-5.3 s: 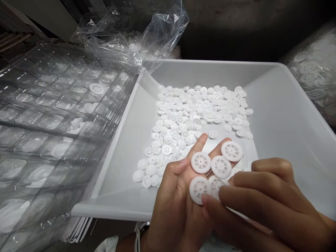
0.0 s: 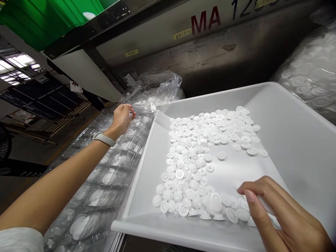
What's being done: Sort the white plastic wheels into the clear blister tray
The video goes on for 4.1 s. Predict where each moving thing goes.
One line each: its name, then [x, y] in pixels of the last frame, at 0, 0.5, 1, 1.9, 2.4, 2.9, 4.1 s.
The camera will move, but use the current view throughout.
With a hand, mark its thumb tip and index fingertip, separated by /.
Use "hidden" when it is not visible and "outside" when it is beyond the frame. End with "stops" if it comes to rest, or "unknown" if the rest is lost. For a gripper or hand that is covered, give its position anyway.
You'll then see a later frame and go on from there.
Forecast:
handful of white plastic wheels: hidden hidden hidden hidden [214, 212] [224, 200] [210, 196]
left hand: [131, 101]/[132, 102] [134, 104]/[133, 104] [136, 113]/[136, 110] unknown

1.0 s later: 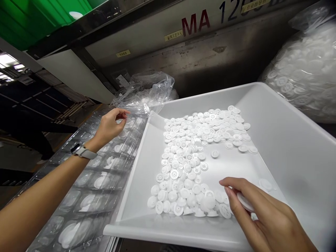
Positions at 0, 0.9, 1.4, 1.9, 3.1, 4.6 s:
handful of white plastic wheels: hidden hidden [208, 209] [216, 197] [201, 193] [194, 186]
right hand: [230, 193]/[222, 191] [222, 195]/[200, 178] [209, 211]/[208, 220] [207, 202]/[211, 208] [209, 192]/[199, 178] [217, 178]/[211, 171]

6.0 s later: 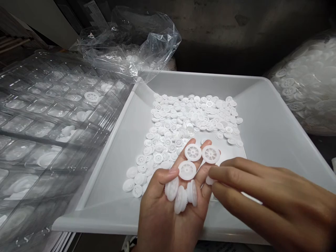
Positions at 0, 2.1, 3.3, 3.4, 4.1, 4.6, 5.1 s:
white spoked plastic wheel: [211, 178] [211, 175] [208, 172] [208, 172] [229, 175] hidden hidden
white spoked plastic wheel: [192, 193] [191, 191] [196, 185] [197, 185] [196, 183] [197, 180] [205, 171]
left hand: [183, 164]/[192, 140] [180, 161]/[191, 141] [171, 161]/[187, 139] [168, 160]/[187, 138] [171, 162]/[187, 138] [171, 160]/[186, 142] [170, 160]/[186, 136]
right hand: [238, 209]/[225, 216] [215, 208]/[203, 209] [212, 217]/[217, 211] [218, 201]/[216, 192] [235, 172]/[223, 173] [216, 200]/[207, 199] [228, 187]/[243, 216]

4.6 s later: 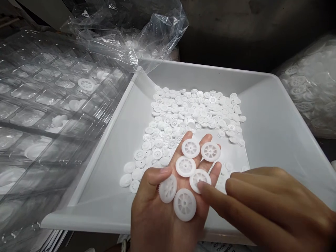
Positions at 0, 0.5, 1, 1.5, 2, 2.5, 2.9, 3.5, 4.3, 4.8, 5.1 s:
handful of white plastic wheels: [188, 176] [186, 175] [185, 174] [186, 172] [190, 172] [185, 165] [185, 165] [209, 172] [195, 164] stops
white spoked plastic wheel: [200, 181] [209, 171] [208, 171] [254, 180] hidden hidden hidden hidden hidden hidden hidden
left hand: [172, 158]/[188, 139] [172, 159]/[188, 133] [172, 159]/[188, 131] [173, 159]/[189, 135] [176, 160]/[190, 137] [161, 154]/[183, 125] [161, 156]/[184, 127] [192, 162]/[215, 136] [191, 165]/[185, 135] [182, 157]/[188, 131] [178, 156]/[188, 131]
right hand: [223, 205]/[212, 203] [236, 190]/[250, 222] [232, 189]/[212, 184] [243, 163]/[243, 186] [217, 224]/[192, 211] [229, 184]/[231, 198] [242, 195]/[226, 187] [198, 217]/[199, 218] [220, 231]/[204, 205] [220, 211]/[199, 193] [216, 193]/[207, 189]

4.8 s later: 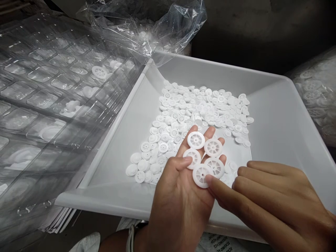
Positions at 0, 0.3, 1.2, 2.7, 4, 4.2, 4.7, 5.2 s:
white spoked plastic wheel: hidden hidden hidden [269, 157] [271, 159] [278, 160] hidden hidden
left hand: [194, 149]/[198, 125] [190, 148]/[198, 125] [191, 147]/[207, 127] [186, 145]/[198, 131] stops
right hand: [230, 203]/[209, 184] [227, 185]/[218, 181] [242, 179]/[237, 186] [245, 144]/[231, 125] [282, 171]/[246, 123] [260, 153]/[242, 127] unknown

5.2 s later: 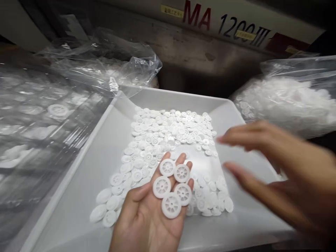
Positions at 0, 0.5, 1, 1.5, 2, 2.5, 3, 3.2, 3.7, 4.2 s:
left hand: [157, 181]/[169, 154] [160, 182]/[173, 154] [159, 184]/[172, 159] [159, 177]/[173, 152] [156, 175]/[174, 151] [153, 177]/[175, 152] [154, 176]/[174, 151] [154, 172]/[175, 150] [154, 172]/[172, 153] [154, 174]/[170, 154]
right hand: [216, 177]/[206, 154] [189, 185]/[182, 175] [191, 165]/[195, 171] [187, 201]/[191, 168] [183, 199]/[182, 157] [182, 208]/[180, 156] [185, 216]/[177, 160] [185, 212]/[178, 158] [186, 217]/[179, 163] [188, 212]/[189, 169]

